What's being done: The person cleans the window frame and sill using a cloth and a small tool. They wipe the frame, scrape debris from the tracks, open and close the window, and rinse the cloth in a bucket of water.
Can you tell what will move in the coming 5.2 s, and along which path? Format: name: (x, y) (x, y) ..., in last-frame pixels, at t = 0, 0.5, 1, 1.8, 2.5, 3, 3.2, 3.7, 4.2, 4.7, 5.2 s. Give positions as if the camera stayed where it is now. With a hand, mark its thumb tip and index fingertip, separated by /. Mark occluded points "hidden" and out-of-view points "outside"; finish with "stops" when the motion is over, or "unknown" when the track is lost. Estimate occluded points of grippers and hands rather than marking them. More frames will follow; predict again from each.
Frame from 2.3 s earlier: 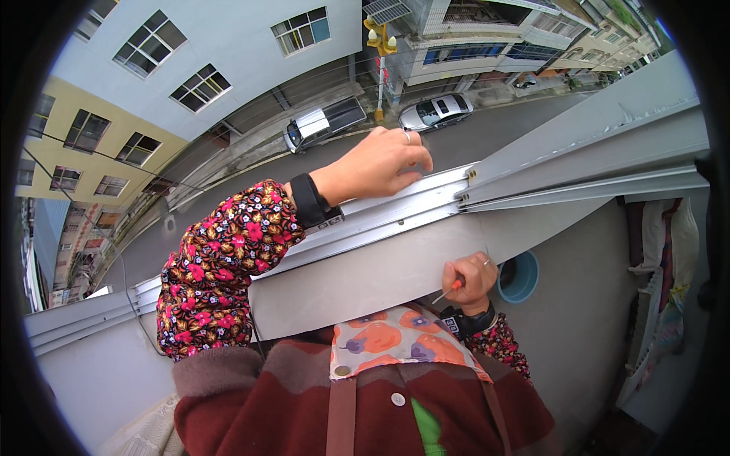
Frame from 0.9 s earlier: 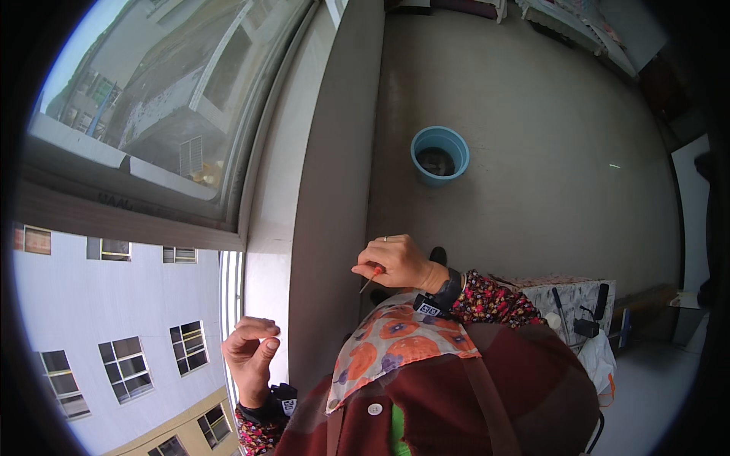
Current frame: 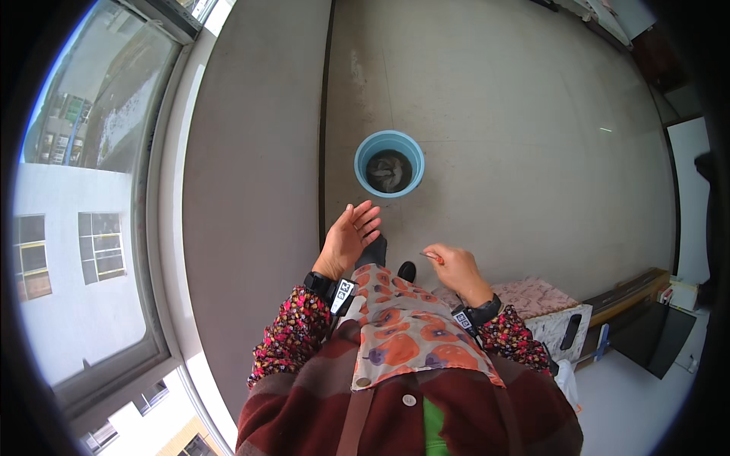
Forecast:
small red-handled screwdriver: (435, 258) (401, 179) (385, 167) (378, 157) (363, 148) (380, 152) (376, 162) (376, 150) (377, 137) (370, 140) (385, 141)
gray cleaning cloth: (388, 172) (388, 172) (381, 164) (368, 159) (363, 150) (370, 160) (372, 163) (360, 155) (361, 152) (368, 165) (354, 145)
left hand: (350, 206)/(371, 204) (354, 160)/(364, 167) (352, 158)/(367, 165) (355, 154)/(360, 159) (360, 154)/(363, 160) (358, 153)/(355, 158) (355, 154)/(352, 162) (362, 153)/(359, 164) (347, 153)/(356, 149) (356, 157)/(365, 166) (341, 139)/(353, 144)
right hand: (430, 256)/(430, 251) (400, 178)/(402, 178) (382, 167)/(391, 164) (373, 157)/(377, 157) (354, 150)/(360, 150) (379, 152)/(384, 151) (375, 163)/(378, 161) (360, 139)/(362, 140) (374, 133)/(377, 142) (363, 147)/(367, 148) (377, 130)/(377, 135)

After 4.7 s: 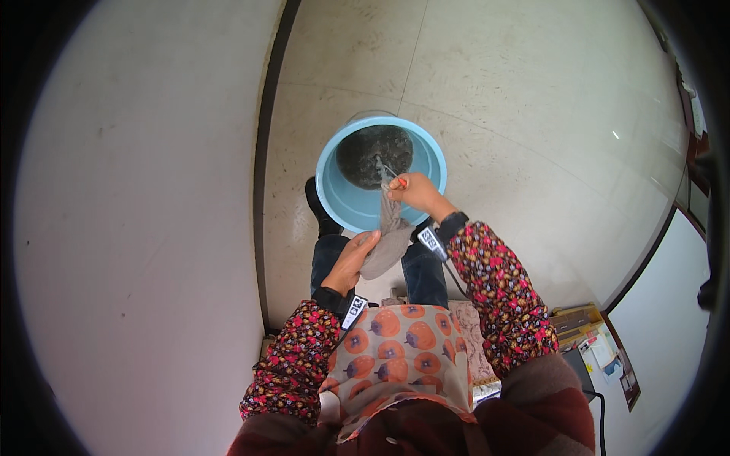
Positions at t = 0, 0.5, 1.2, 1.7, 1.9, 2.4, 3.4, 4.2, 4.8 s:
small red-handled screwdriver: (400, 179) (430, 226) (395, 183) (399, 188) (401, 190) hidden hidden hidden (385, 202)
gray cleaning cloth: (388, 237) (377, 212) (382, 206) (384, 226) (384, 236) (380, 205) (372, 211) (381, 232) (382, 218)
left hand: (374, 231)/(382, 234) (357, 206)/(374, 201) (405, 232)/(385, 195) (368, 225)/(397, 220) (371, 235)/(401, 229) (394, 218)/(376, 205) (375, 224)/(367, 204) (358, 235)/(394, 227) (405, 239)/(399, 222)
right hand: (386, 195)/(391, 192) (425, 201)/(418, 188) (386, 190)/(384, 178) (404, 184)/(383, 171) (382, 197)/(372, 194) (382, 182)/(383, 169) (389, 203)/(388, 197) (408, 193)/(382, 175) (374, 208)/(380, 201)

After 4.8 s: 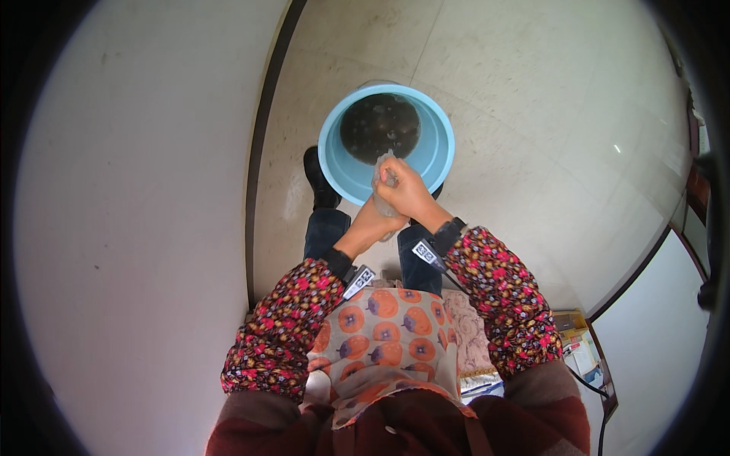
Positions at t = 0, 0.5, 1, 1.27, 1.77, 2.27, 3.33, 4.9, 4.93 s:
small red-handled screwdriver: (389, 178) (412, 196) (415, 212) (398, 208) (422, 201) (440, 195) hidden hidden hidden
gray cleaning cloth: (384, 194) (388, 204) (391, 255) (389, 243) (389, 186) (378, 176) (260, 429) (241, 427) (244, 427)
left hand: (406, 217)/(400, 201) (386, 210)/(393, 205) (366, 255)/(413, 249) (401, 265)/(409, 255) (412, 209)/(393, 194) (398, 209)/(357, 189) (270, 435)/(253, 432) (248, 435)/(242, 434) (247, 435)/(241, 433)
right hand: (377, 183)/(384, 176) (405, 159)/(386, 148) (389, 244)/(390, 225) (375, 230)/(379, 216) (383, 186)/(381, 171) (420, 176)/(415, 170) (264, 426)/(256, 423) (239, 423)/(238, 419) (240, 423)/(240, 420)

